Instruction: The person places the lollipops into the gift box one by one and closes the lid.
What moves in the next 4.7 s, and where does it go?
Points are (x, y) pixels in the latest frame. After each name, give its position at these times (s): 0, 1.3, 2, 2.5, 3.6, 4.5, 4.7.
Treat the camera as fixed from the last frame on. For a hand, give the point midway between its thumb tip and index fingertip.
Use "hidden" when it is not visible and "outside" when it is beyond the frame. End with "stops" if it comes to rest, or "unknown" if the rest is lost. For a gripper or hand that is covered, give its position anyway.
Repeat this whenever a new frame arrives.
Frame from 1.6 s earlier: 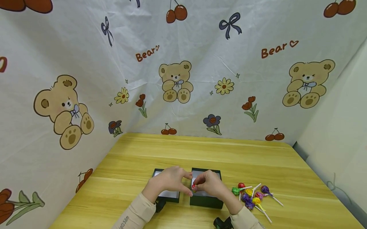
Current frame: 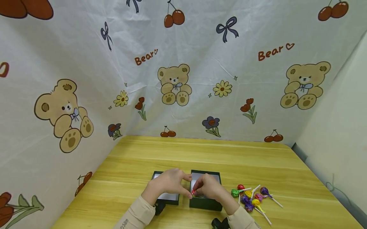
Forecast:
green lollipop: (235, 193) (235, 193) (235, 193) (235, 193) (234, 191) (228, 176) (225, 175)
right hand: (197, 194) (211, 175) (233, 176) (238, 184) (236, 194) (229, 178) (226, 176)

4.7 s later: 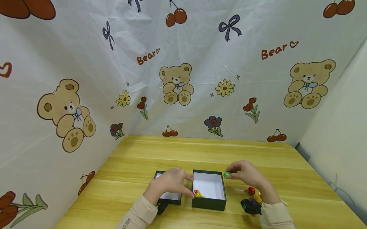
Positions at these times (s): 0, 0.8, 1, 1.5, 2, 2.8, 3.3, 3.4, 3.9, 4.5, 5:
green lollipop: (227, 175) (209, 177) (206, 177) (201, 180) (198, 184) (197, 186) stops
right hand: (228, 176) (211, 178) (207, 179) (202, 181) (200, 185) (198, 189) (198, 189) (198, 189) (200, 185) (212, 174) (239, 174)

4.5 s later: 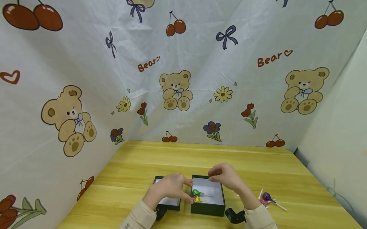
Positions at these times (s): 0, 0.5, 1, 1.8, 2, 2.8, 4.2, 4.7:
purple lollipop: (267, 197) (267, 197) (267, 197) (267, 195) (267, 195) (261, 186) (211, 175) (202, 181)
right hand: (211, 179) (238, 179) (260, 183) (267, 193) (267, 194) (262, 185) (211, 176) (202, 181)

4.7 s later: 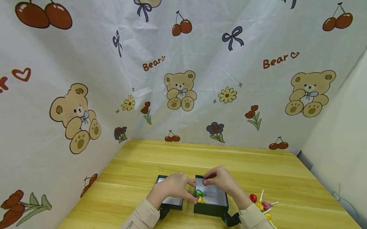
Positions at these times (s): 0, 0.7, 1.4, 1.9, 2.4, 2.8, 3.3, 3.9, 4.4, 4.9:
purple lollipop: (205, 181) (201, 183) (199, 185) stops
right hand: (205, 182) (201, 184) (201, 186) (202, 186) (202, 187) (203, 185) (210, 181) (237, 186) (250, 199) (255, 206)

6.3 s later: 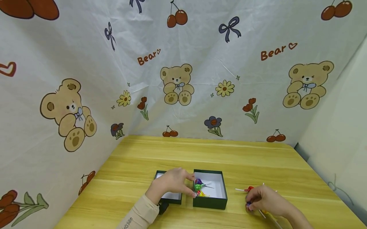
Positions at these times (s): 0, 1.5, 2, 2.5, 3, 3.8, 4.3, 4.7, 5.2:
purple lollipop: (249, 207) (229, 183) (220, 180) (210, 180) (204, 184) (199, 188) (198, 190) stops
right hand: (250, 208) (231, 182) (221, 179) (212, 179) (205, 183) (200, 188) (199, 190) (200, 190) (203, 186)

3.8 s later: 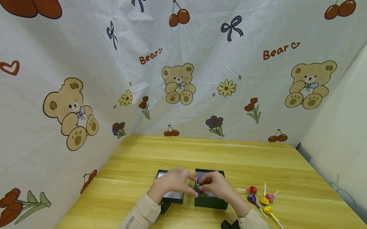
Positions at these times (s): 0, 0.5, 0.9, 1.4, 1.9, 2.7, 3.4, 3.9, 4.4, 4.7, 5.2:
purple lollipop: (252, 198) (252, 198) (252, 198) (252, 198) (252, 198) (252, 198) (252, 198) (252, 198) (248, 192) (245, 186) (233, 177)
right hand: (201, 188) (200, 189) (201, 190) (204, 185) (226, 180) (250, 191) (252, 197) (251, 197) (248, 191) (245, 186) (232, 177)

